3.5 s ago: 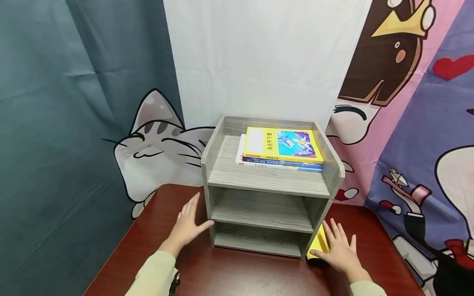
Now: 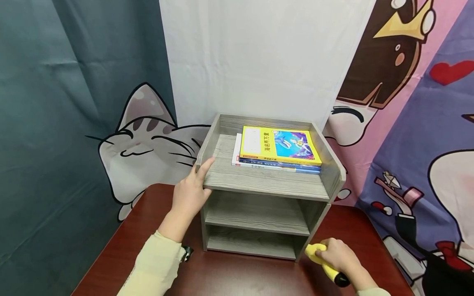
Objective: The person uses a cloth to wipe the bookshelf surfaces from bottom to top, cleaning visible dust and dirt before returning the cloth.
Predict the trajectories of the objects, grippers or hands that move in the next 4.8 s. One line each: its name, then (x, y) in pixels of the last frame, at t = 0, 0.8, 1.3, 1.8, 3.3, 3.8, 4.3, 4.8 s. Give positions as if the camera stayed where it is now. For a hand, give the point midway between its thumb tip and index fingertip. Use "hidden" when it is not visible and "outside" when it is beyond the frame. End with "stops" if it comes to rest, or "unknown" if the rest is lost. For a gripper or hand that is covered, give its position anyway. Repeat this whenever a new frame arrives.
yellow cloth with black edge: (326, 263) (289, 262) (278, 242) (272, 250) (273, 251) (255, 246) (257, 246) (274, 248)
right hand: (320, 255) (281, 253) (285, 247) (276, 247) (275, 246) (257, 248) (260, 249) (277, 250)

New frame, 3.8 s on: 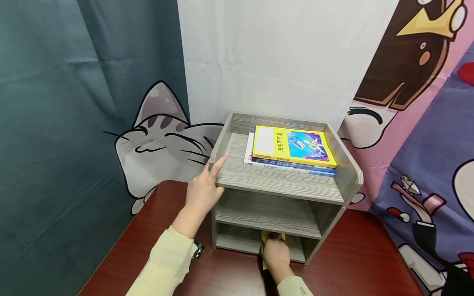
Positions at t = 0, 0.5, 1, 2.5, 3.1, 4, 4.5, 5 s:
yellow cloth with black edge: (265, 247) (267, 247) (284, 250) (272, 248) (263, 247) (251, 244) (255, 244) (246, 244)
right hand: (267, 249) (269, 250) (287, 252) (276, 246) (265, 245) (253, 244) (259, 247) (249, 244)

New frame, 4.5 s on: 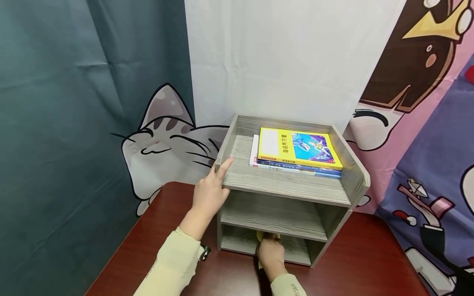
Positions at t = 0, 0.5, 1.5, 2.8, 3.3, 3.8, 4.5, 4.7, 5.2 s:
yellow cloth with black edge: (260, 246) (250, 246) (227, 245) stops
right hand: (263, 249) (254, 246) (230, 243) (226, 232) (224, 232) (221, 234) (222, 236) (221, 240) (225, 241)

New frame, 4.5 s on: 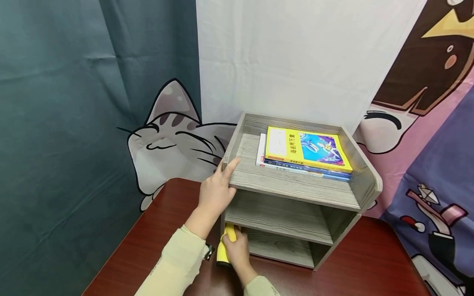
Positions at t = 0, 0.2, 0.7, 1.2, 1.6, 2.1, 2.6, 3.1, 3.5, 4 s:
yellow cloth with black edge: (224, 246) (225, 246) (227, 245) (234, 243) (255, 246) (282, 251) (290, 253) (294, 258) (300, 265) (304, 265)
left hand: (233, 172) (233, 172) (233, 173) (233, 173) (234, 173) (233, 173) (233, 174) (239, 214) (261, 258) (290, 248)
right hand: (225, 235) (225, 238) (228, 240) (237, 243) (258, 247) (286, 253) (294, 255) (295, 256) (303, 259) unknown

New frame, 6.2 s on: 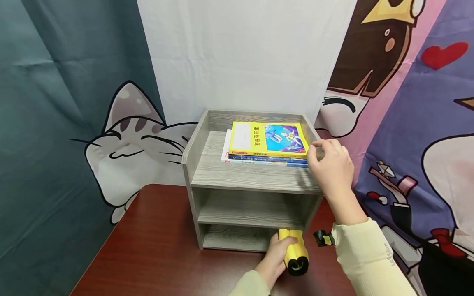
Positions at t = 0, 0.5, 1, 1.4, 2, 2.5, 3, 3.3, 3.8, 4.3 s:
yellow cloth with black edge: (295, 251) (295, 250) (288, 247) (288, 246) (274, 242) (280, 245) (282, 249) (285, 217) (301, 219) (300, 216)
left hand: (295, 239) (297, 242) (290, 251) (285, 247) (287, 248) (280, 253) (284, 242) (287, 210) (304, 214) (302, 212)

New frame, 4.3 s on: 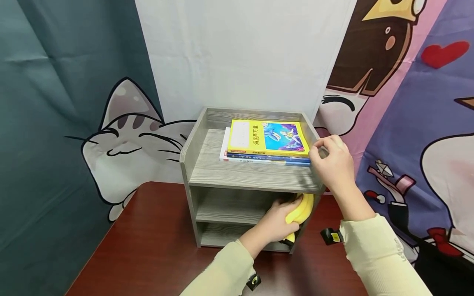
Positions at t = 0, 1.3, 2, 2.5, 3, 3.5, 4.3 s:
yellow cloth with black edge: (298, 215) (274, 209) (301, 219) (307, 216) (309, 217) (295, 209) (251, 205)
left hand: (300, 211) (285, 221) (304, 216) (311, 204) (313, 204) (302, 219) (259, 215)

